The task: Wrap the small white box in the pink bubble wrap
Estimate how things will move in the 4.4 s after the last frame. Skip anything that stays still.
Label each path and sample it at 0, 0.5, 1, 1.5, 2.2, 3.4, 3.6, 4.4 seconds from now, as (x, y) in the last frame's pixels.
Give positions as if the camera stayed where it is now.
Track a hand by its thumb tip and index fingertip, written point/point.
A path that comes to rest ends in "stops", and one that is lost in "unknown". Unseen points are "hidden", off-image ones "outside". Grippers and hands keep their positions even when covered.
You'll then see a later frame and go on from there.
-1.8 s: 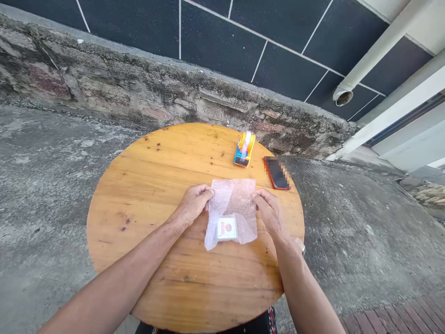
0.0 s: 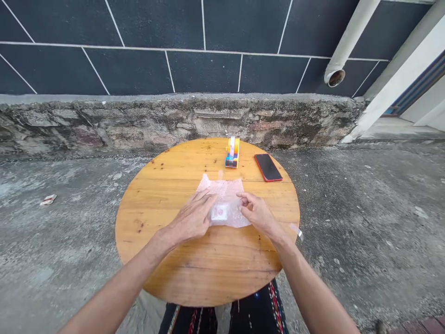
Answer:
pink bubble wrap sheet: (222, 200) (221, 222) (221, 225) (221, 225) (221, 225) (217, 220) (222, 222) (217, 221)
small white box with red logo: (220, 212) (220, 212) (220, 212) (218, 213) (270, 203) stops
left hand: (203, 215)/(219, 196) (198, 274)/(198, 265) (205, 245)/(203, 253) (201, 235)/(204, 220) (202, 232)/(204, 223) (206, 240)/(211, 230) (206, 240)/(211, 230) (206, 233)/(213, 220)
right hand: (241, 207)/(236, 197) (258, 254)/(249, 255) (246, 246)/(242, 248) (222, 222)/(215, 199) (274, 209)/(275, 192) (215, 222)/(211, 211) (236, 207)/(233, 199) (225, 222)/(220, 210)

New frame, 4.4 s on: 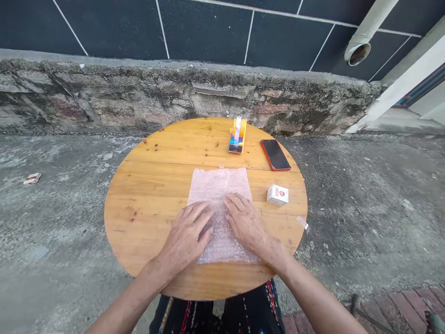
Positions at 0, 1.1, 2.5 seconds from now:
left hand: (209, 226)/(216, 212) (211, 237)/(217, 217) (210, 230)/(218, 210)
right hand: (229, 215)/(223, 201) (241, 217)/(236, 202) (236, 223)/(232, 204)

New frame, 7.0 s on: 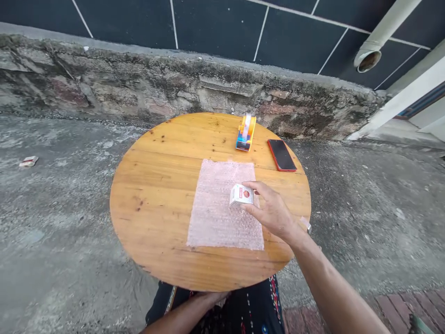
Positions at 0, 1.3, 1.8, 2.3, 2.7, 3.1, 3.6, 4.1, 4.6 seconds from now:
pink bubble wrap sheet: (225, 202) (225, 202) (225, 202) (225, 202) (222, 205) (226, 187) (225, 186) (226, 191) (224, 205)
small white box with red logo: (242, 196) (230, 199) (229, 199) (228, 199) (228, 199) (228, 199) (228, 199) (229, 199) (229, 195)
right hand: (246, 204)/(244, 185) (232, 207)/(225, 190) (233, 207)/(227, 189) (248, 252)/(241, 248) (248, 242)/(245, 248) (257, 226)/(255, 231) (260, 200)/(256, 192) (233, 208)/(223, 186) (235, 201)/(224, 182)

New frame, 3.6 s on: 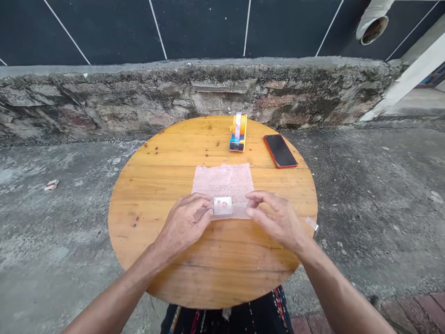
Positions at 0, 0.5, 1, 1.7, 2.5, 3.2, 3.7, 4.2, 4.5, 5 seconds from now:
pink bubble wrap sheet: (222, 191) (224, 196) (223, 212) (224, 193) (227, 189) (224, 198) (219, 198) (221, 199) stops
small white box with red logo: (222, 205) (223, 207) (223, 202) (222, 201) (218, 202) (217, 216) (218, 210) (221, 213) (222, 214) (217, 209)
left hand: (209, 210)/(213, 211) (207, 233)/(214, 236) (208, 237)/(213, 241) (212, 197)/(213, 201) (213, 196)/(216, 195) (211, 207)/(219, 200) (218, 232)/(227, 214) (218, 230)/(229, 219) (215, 228)/(229, 219) (214, 228)/(224, 224)
right hand: (251, 206)/(247, 198) (227, 217)/(213, 194) (229, 208)/(216, 189) (245, 196)/(241, 180) (225, 212)/(218, 203) (223, 225)/(217, 217) (230, 225)/(219, 216) (254, 184)/(250, 181) (252, 190)/(246, 183) (226, 224)/(218, 221)

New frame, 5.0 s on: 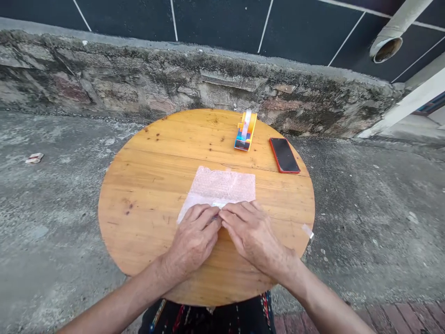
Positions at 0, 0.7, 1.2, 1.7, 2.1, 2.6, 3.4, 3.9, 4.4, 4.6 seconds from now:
left hand: (214, 225)/(224, 222) (184, 249)/(188, 236) (197, 220)/(199, 222) (201, 213)/(193, 218) (203, 215)/(197, 212) (202, 212)/(196, 213) (203, 211)/(196, 213) (205, 211)/(202, 211) (210, 205)/(205, 208) (209, 204)/(203, 209)

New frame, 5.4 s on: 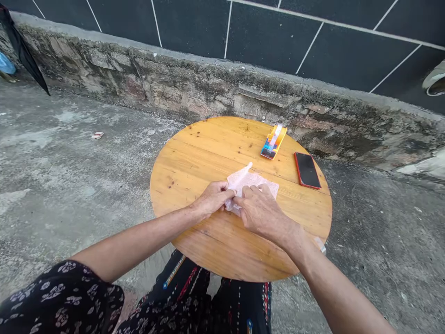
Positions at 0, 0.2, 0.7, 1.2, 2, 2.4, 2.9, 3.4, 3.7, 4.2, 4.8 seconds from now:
pink bubble wrap sheet: (246, 185) (250, 187) (257, 189) (256, 190) (256, 188) (255, 190) (253, 192) (250, 190) (246, 189) (248, 188) (252, 189)
left hand: (238, 192)/(232, 196) (239, 190)/(231, 197) (243, 196)/(239, 203) (246, 198)/(242, 197) (243, 199)/(243, 202) (243, 202)/(244, 207) (235, 194)/(234, 199) (231, 202)/(230, 206) (227, 200)/(225, 203) (229, 200)/(228, 201) (237, 194)/(232, 198)
right hand: (242, 207)/(238, 205) (244, 206)/(241, 201) (247, 211)/(242, 208) (247, 211)/(245, 212) (248, 211)/(244, 212) (246, 212)/(245, 209) (248, 212)/(245, 211) (249, 212)/(244, 211) (249, 212)/(243, 209) (248, 213)/(242, 211) (251, 214)/(243, 213)

